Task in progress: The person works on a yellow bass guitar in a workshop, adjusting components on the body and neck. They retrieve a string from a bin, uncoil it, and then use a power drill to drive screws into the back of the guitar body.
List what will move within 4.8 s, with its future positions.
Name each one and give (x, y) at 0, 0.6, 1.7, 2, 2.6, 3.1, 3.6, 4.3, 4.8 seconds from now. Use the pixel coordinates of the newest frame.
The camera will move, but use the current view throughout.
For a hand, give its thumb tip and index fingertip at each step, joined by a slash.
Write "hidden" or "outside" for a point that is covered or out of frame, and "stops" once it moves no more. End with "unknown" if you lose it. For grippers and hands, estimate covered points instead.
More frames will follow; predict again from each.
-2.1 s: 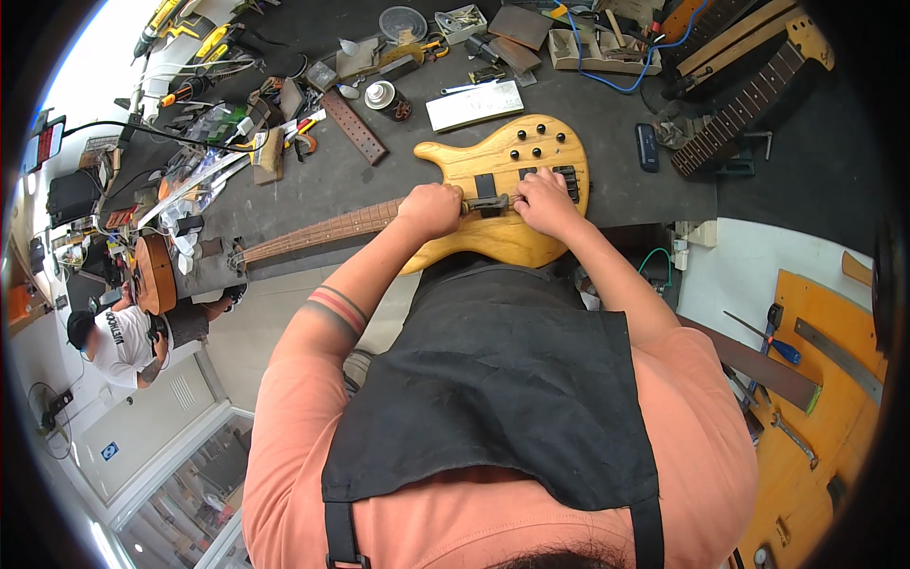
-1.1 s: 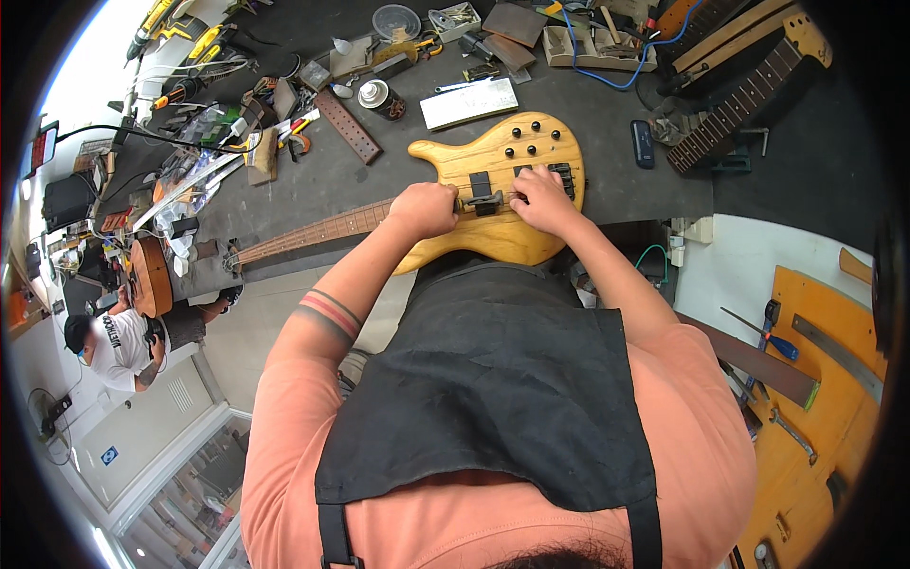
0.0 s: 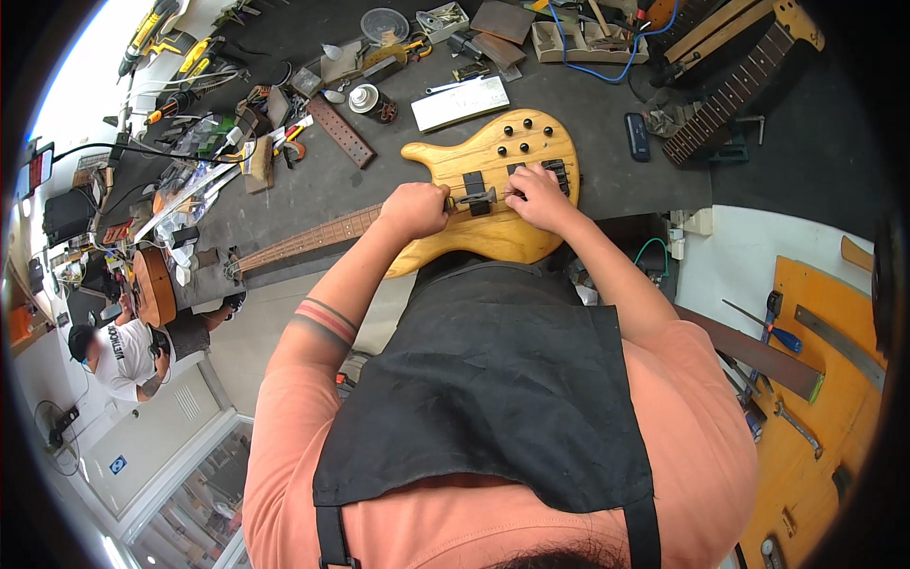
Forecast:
yellow-handled end cutters: (454, 201) (442, 170) (539, 18) hidden hidden hidden hidden hidden hidden
bunch of short cut string ends: hidden hidden (535, 184) (535, 184) (535, 184) (552, 181) stops
left hand: (442, 213)/(436, 206) (440, 187)/(426, 181) (470, 225)/(467, 185) (455, 250)/(459, 226) (467, 240)/(468, 220) (527, 207)/(525, 204) (531, 203)/(525, 201) (536, 195)/(532, 192) (538, 191)/(532, 188)
right hand: (510, 200)/(513, 196) (519, 194)/(512, 181) (537, 17)/(525, 24) unknown

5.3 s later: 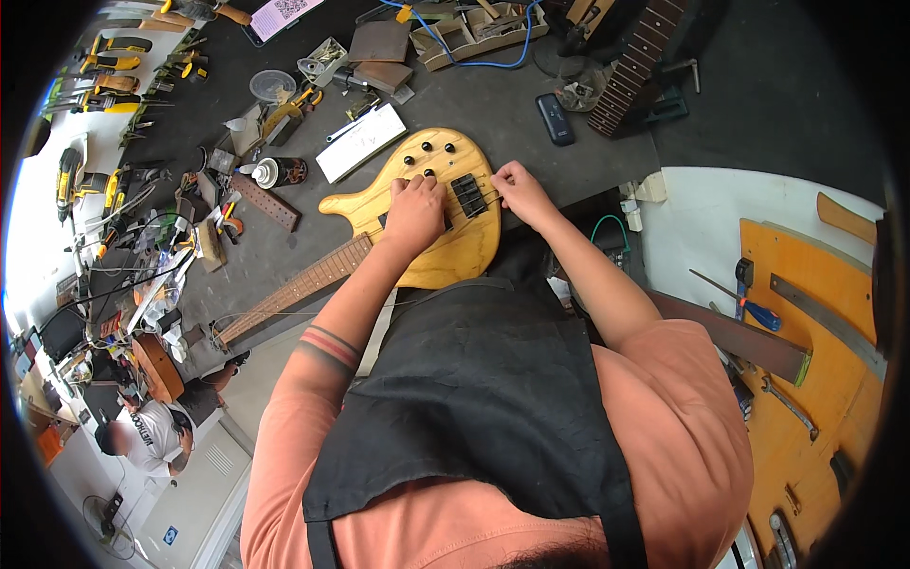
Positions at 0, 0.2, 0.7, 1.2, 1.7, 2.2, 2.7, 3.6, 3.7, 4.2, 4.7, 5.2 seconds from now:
bunch of short cut string ends: (478, 192) (478, 192) (478, 193) (478, 192) (475, 193) (475, 194) (514, 180) (409, 249) (377, 281) (311, 392) (274, 406) (264, 431)
left hand: (437, 203)/(435, 203) (441, 196)/(438, 200) (447, 183)/(442, 183) (447, 190)/(444, 189) (448, 197)/(441, 194) (420, 197)/(413, 195) (404, 229)/(403, 229) (419, 265)/(411, 243) (384, 296)/(380, 284) (312, 400)/(317, 392) (280, 412)/(284, 407) (272, 435)/(271, 430)
right hand: (492, 177)/(497, 180) (492, 176)/(499, 180) (494, 176)/(501, 179) (490, 168)/(502, 178) (489, 161)/(499, 171) (493, 162)/(504, 180) (534, 143)/(543, 158) (393, 202)/(425, 211) (354, 244)/(379, 247) (313, 389)/(311, 383) (269, 406)/(273, 400) (258, 433)/(258, 429)

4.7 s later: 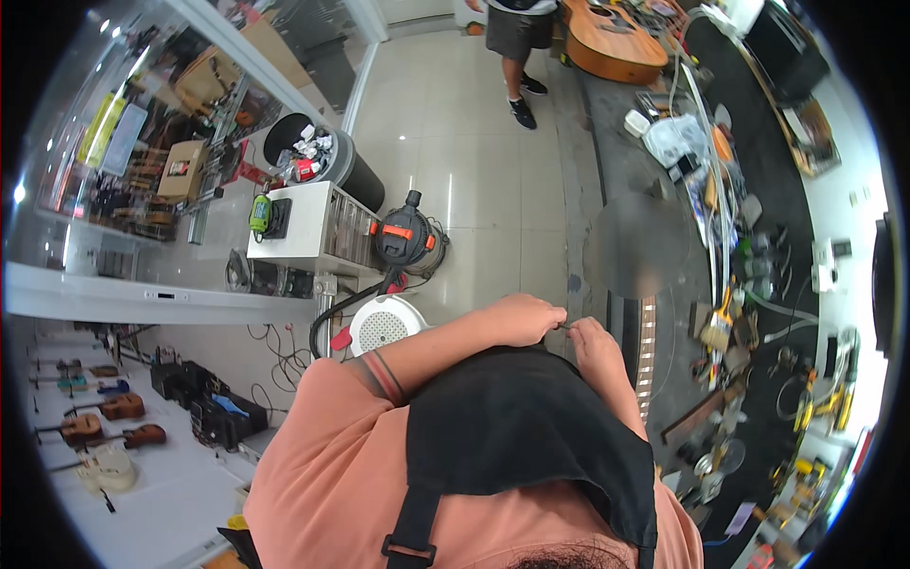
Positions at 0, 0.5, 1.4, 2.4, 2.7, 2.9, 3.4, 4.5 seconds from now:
bunch of short cut string ends: (566, 324) (507, 203) (309, 165) hidden hidden hidden hidden hidden
plastic cola bottle with red label: (303, 169) (303, 169) (303, 169) (303, 169) (303, 169) (303, 169) (304, 159) (337, 156)
left hand: (555, 327)/(552, 326) (495, 212)/(500, 213) (312, 161)/(317, 163) (336, 160)/(340, 164) (322, 148)/(327, 148) (319, 143)/(324, 143) (287, 161)/(280, 165) (348, 149)/(335, 157)
right hand: (576, 330)/(575, 333) (514, 203)/(516, 200) (387, 111)/(382, 113) (352, 178)/(349, 175) (350, 170)/(348, 168) (345, 159)/(344, 159) (310, 126)/(304, 128) (298, 123)/(299, 120)

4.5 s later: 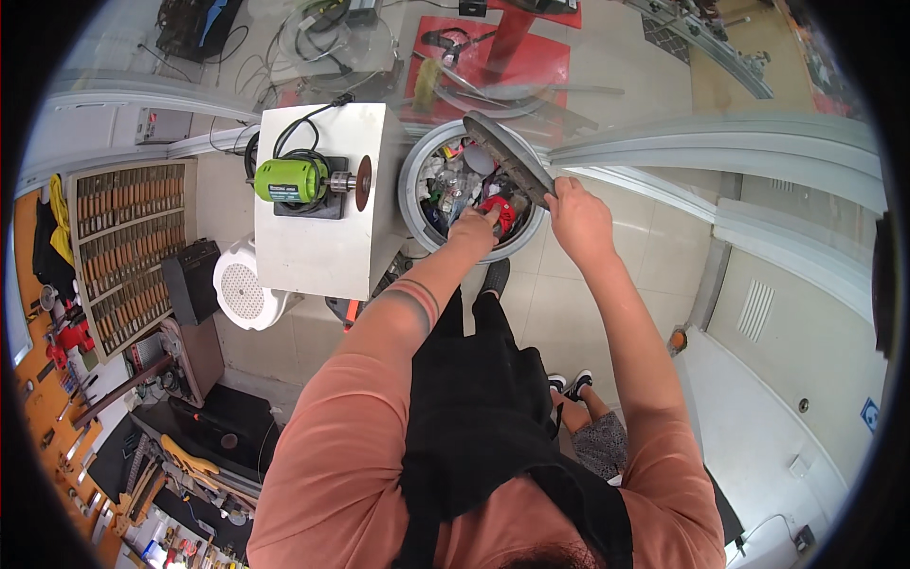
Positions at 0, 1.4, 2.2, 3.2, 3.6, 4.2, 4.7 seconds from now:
bunch of long bass strings: hidden hidden (259, 505) (277, 505) (283, 500) (279, 506) (289, 514)
gray trash bin lid: (510, 156) (513, 180) hidden hidden hidden hidden hidden
plastic cola bottle with red label: (496, 212) (490, 235) hidden hidden hidden hidden hidden
left hand: (496, 242)/(496, 205) (363, 444)/(363, 438) (341, 503)/(340, 500) (336, 489)/(339, 485) (345, 498)/(346, 491) (342, 497)/(343, 492) (326, 507)/(323, 502)
right hand: (550, 197)/(562, 195) (457, 296)/(461, 287) (305, 469)/(305, 469) (324, 507)/(322, 504) (315, 497)/(311, 494) (309, 508)/(306, 505) (329, 510)/(329, 508)

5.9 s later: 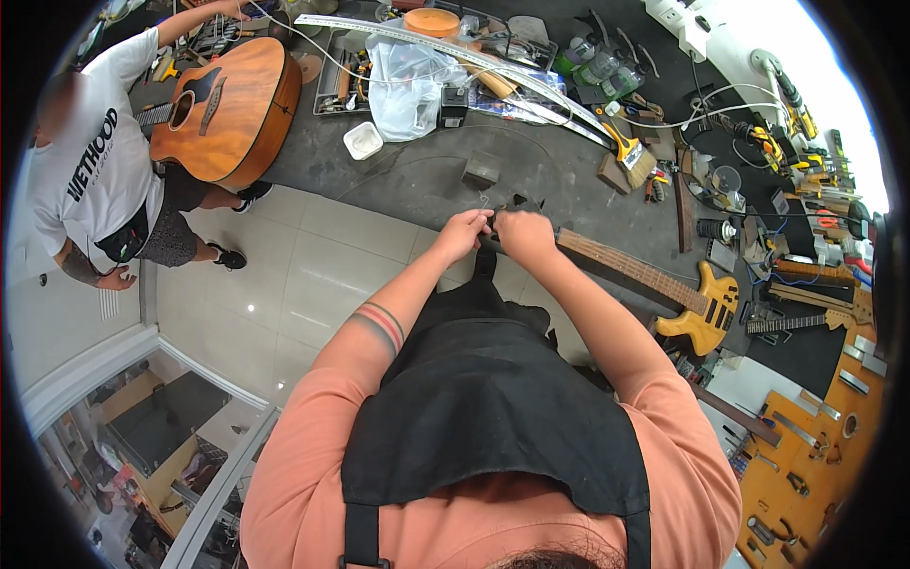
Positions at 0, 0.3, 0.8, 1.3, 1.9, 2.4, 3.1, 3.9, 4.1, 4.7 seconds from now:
bunch of long bass strings: (562, 242) (545, 232) (518, 280) (451, 302) (447, 277) (399, 298) (253, 431) (451, 329) (475, 396) (614, 473)
left hand: (485, 216)/(493, 213) (487, 216)/(492, 212) (481, 233)/(494, 230) (433, 221)/(444, 228) (454, 235)/(469, 228) (378, 228)/(395, 247) (113, 358)/(145, 364) (361, 297)/(389, 302) (380, 370)/(409, 372) outside
right hand: (501, 231)/(510, 232) (535, 202)/(541, 211) (478, 262)/(472, 262) (555, 212)/(550, 214) (467, 237)/(471, 236) (517, 232)/(522, 226) (543, 209)/(547, 210) (430, 299)/(432, 261) (414, 349)/(404, 319) (505, 381)/(506, 372)

